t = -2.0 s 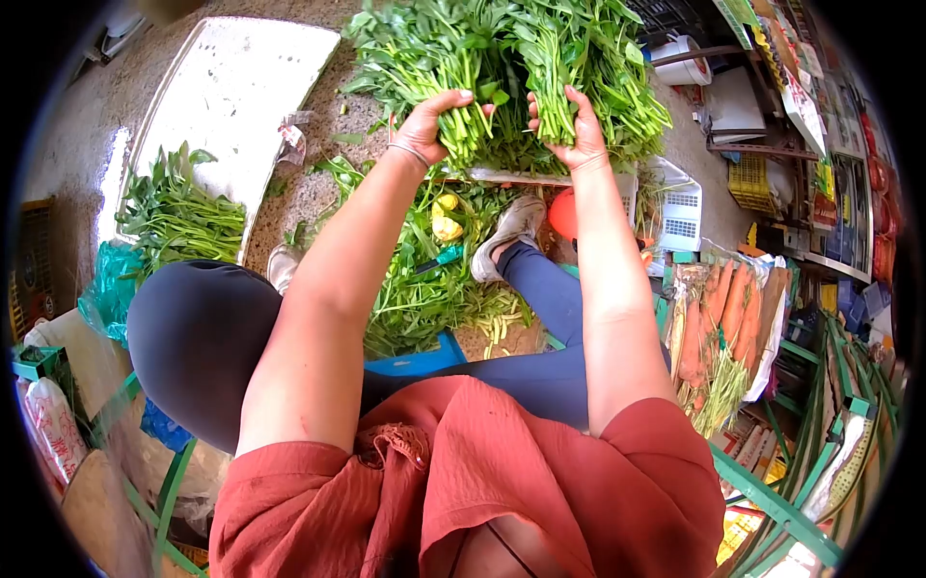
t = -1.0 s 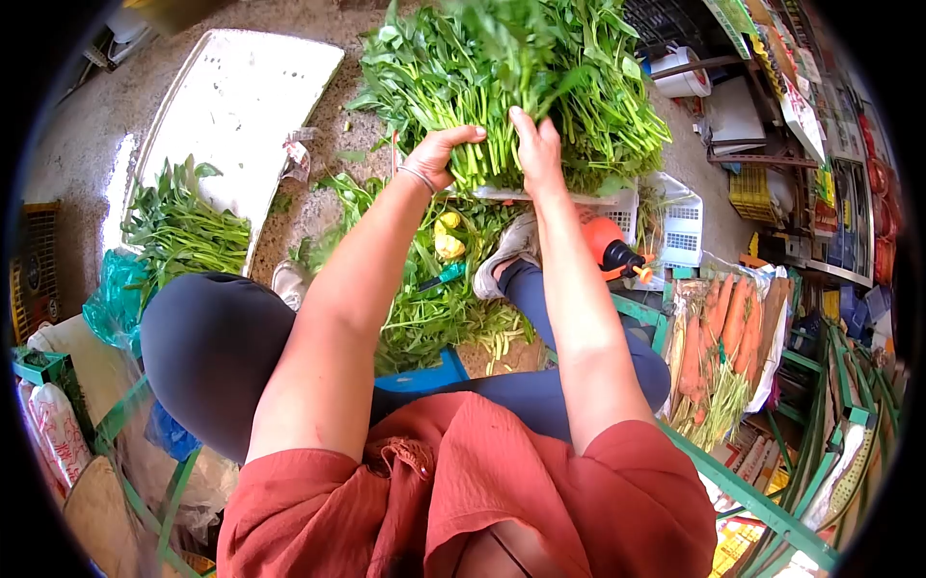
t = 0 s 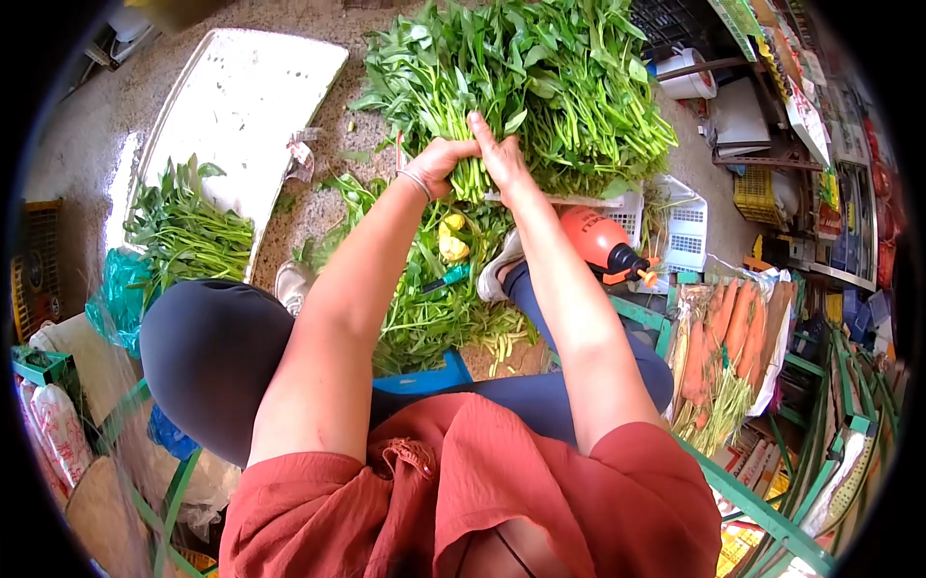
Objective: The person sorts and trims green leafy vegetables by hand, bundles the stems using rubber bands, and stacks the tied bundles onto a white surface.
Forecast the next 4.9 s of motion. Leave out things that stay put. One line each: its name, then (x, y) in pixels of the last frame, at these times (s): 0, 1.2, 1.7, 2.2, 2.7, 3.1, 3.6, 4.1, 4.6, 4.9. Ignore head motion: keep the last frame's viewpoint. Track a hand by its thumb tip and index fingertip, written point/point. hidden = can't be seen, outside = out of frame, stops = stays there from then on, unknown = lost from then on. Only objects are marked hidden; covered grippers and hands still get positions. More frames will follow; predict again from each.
bunch of leafy water spinach: (456, 116) (371, 146) (324, 163) (348, 175) (366, 201) (379, 212) (377, 207) (380, 212) (379, 211) (367, 204)
small knife with teal handle: (451, 276) (451, 276) (459, 269) (427, 280) (410, 264) (416, 263) (430, 257) (436, 260) (422, 256) (435, 252)
left hand: (486, 144)/(494, 145) (377, 145)/(418, 125) (329, 158)/(364, 130) (379, 159)/(396, 147) (408, 191)/(421, 182) (407, 206)/(421, 194) (402, 207)/(429, 188) (409, 219)/(438, 195) (383, 205)/(417, 172) (372, 205)/(409, 171)
right hand: (471, 124)/(498, 134) (501, 105)/(467, 120) (457, 287)/(455, 277) (408, 295)/(419, 277) (400, 279)/(412, 265) (417, 269)/(418, 270) (426, 263)/(470, 243) (434, 277)/(477, 241) (411, 268)/(479, 232) (425, 272)/(476, 236)

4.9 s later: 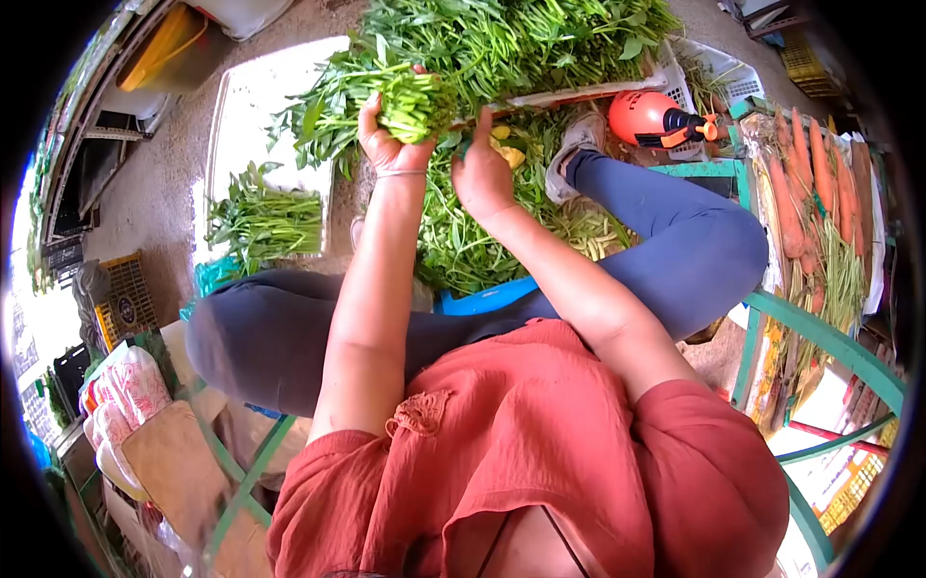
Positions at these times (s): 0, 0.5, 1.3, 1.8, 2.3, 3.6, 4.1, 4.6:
bunch of leafy water spinach: (369, 104) (362, 107) (370, 89) (278, 58) (236, 124) (269, 198) stops
small knife with teal handle: (463, 140) (448, 142) (479, 205) stops
left hand: (370, 102)/(398, 71) (388, 98)/(409, 76) (414, 116)/(429, 94) (285, 46)/(316, 43) (216, 239)/(224, 250) (265, 257)/(266, 275) (271, 227)/(255, 241) (272, 255)/(266, 258)
right hand: (458, 158)/(494, 112) (452, 151)/(491, 96) (490, 110)/(516, 124) (282, 94)/(294, 82) (248, 140)/(250, 147) (278, 204)/(286, 147) (269, 213)/(275, 173) (314, 182)/(317, 158)

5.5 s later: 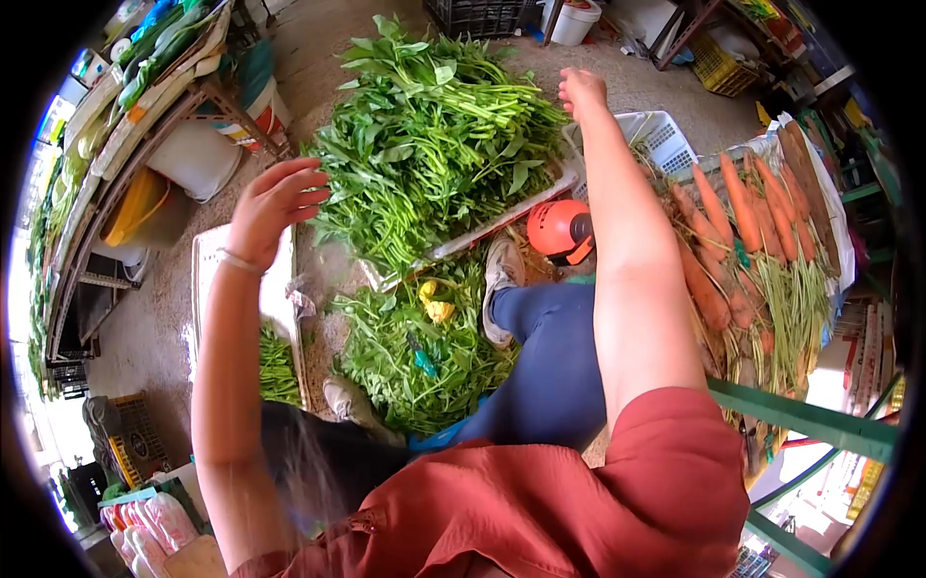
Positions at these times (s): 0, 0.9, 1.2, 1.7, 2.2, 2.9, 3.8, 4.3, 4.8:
loose bunch of water spinach: (456, 116) (411, 98) (388, 112) (398, 139) (369, 153) (372, 131) (371, 160) stops
handful of long leafy stalks: hidden hidden hidden hidden hidden hidden (516, 103) (527, 97) (513, 42)
left hand: (305, 173)/(316, 164) (426, 138)/(401, 130) (388, 142)/(398, 148) (423, 152)/(394, 166) (391, 178)/(390, 182) (372, 137)/(398, 132) (357, 179)/(348, 175) (385, 164)/(354, 166) (367, 172)/(336, 170)
right hand: (562, 70)/(560, 75) (468, 115)/(474, 124) (425, 157)/(436, 144) (478, 80)/(478, 84) (415, 145)/(420, 145) (399, 127)/(414, 121) (523, 112)/(543, 104) (535, 107)/(561, 105) (531, 32)/(540, 37)

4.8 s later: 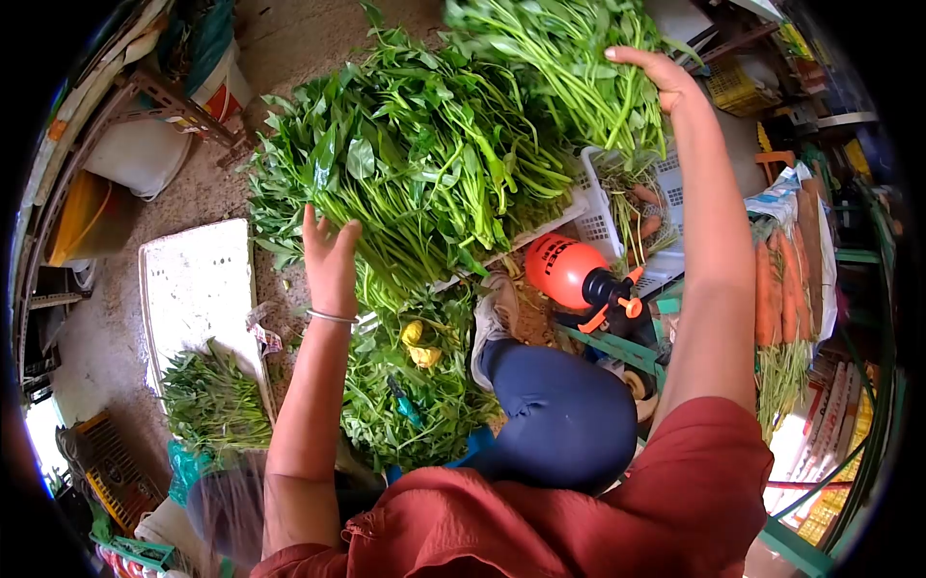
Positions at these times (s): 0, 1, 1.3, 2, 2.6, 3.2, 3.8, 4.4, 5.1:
handful of long leafy stalks: (579, 58) (479, 138) (479, 138) hidden hidden hidden hidden hidden hidden
small handful of leafy stalks: hidden hidden (567, 113) (544, 119) (538, 56) (502, 81) hidden hidden hidden
left hand: (350, 221)/(305, 206) (328, 166)/(283, 153) (555, 72)/(555, 44) (543, 120)/(527, 112) (527, 121)/(519, 94) (496, 116)/(498, 99) (422, 101)/(423, 62) (272, 387)/(252, 356) (327, 268)/(343, 260)
right hand: (609, 54)/(605, 54) (589, 84)/(600, 101) (577, 139)/(585, 114) (542, 120)/(550, 130) (515, 48)/(511, 51) (512, 50)/(502, 54) (528, 79)/(529, 85) (491, 105)/(492, 108) (370, 317)/(380, 304)

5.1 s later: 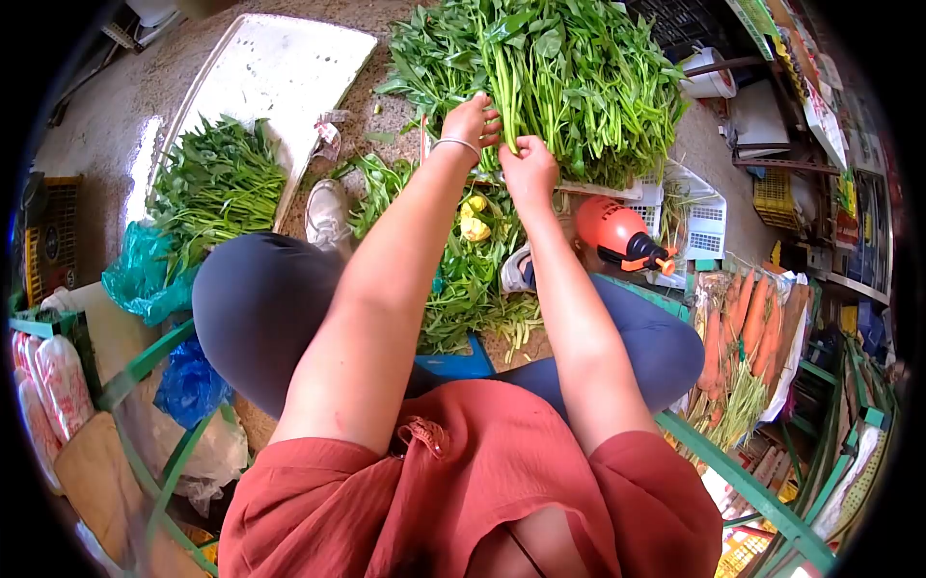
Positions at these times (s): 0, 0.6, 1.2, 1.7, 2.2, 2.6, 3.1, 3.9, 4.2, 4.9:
bunch of thick-stemmed water spinach: (503, 79) (499, 85) (492, 78) (477, 84) (472, 75) (469, 78) stops
left hand: (484, 93)/(490, 100) (485, 96)/(494, 105) (506, 103)/(499, 113) (482, 92)/(489, 104) (491, 104)/(486, 111) (494, 108)/(490, 118) (490, 109)/(493, 117) (490, 116)/(493, 121) (487, 107)/(490, 111) (488, 116)/(492, 120)
right hand: (499, 147)/(510, 144) (502, 127)/(511, 134) (498, 143)/(519, 145) (530, 139)/(521, 148) (506, 135)/(509, 138) (517, 128)/(526, 128) (510, 106)/(504, 108) (524, 151)/(532, 138) (523, 140)/(543, 131) (532, 129)/(533, 129)

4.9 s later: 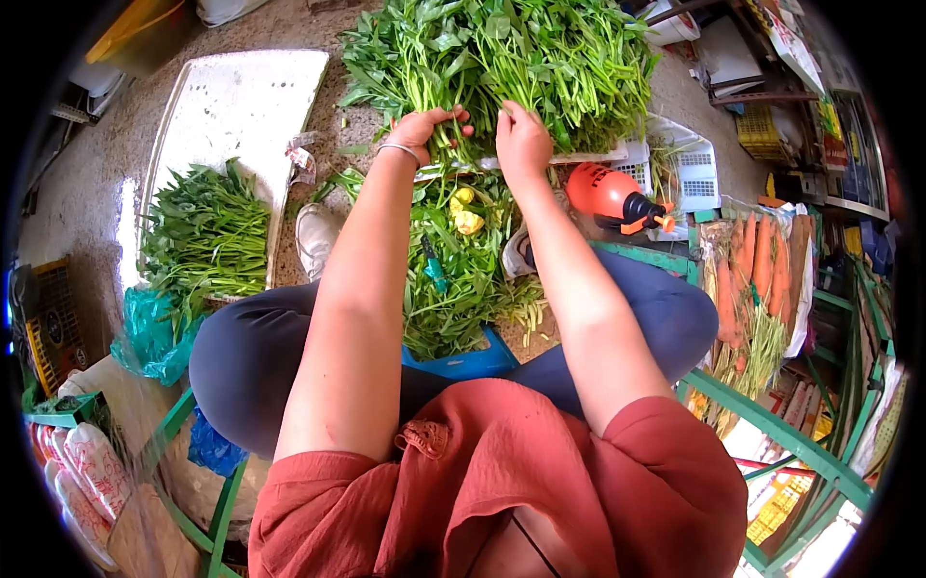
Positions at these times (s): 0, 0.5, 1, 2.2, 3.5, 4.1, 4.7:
bunch of thick-stemmed water spinach: (427, 78) (429, 79) (427, 76) (435, 76) (454, 78) (457, 77) (466, 75)
left hand: (455, 107)/(461, 110) (459, 106)/(467, 105) (462, 107)/(460, 113) (461, 97)/(464, 101) (487, 96)/(488, 93) stops
right hand: (503, 111)/(505, 111) (507, 92)/(513, 91) (508, 123)/(519, 120) (545, 83)/(546, 82) (488, 79)/(494, 61) (505, 92)/(509, 82) (553, 92)/(545, 97)

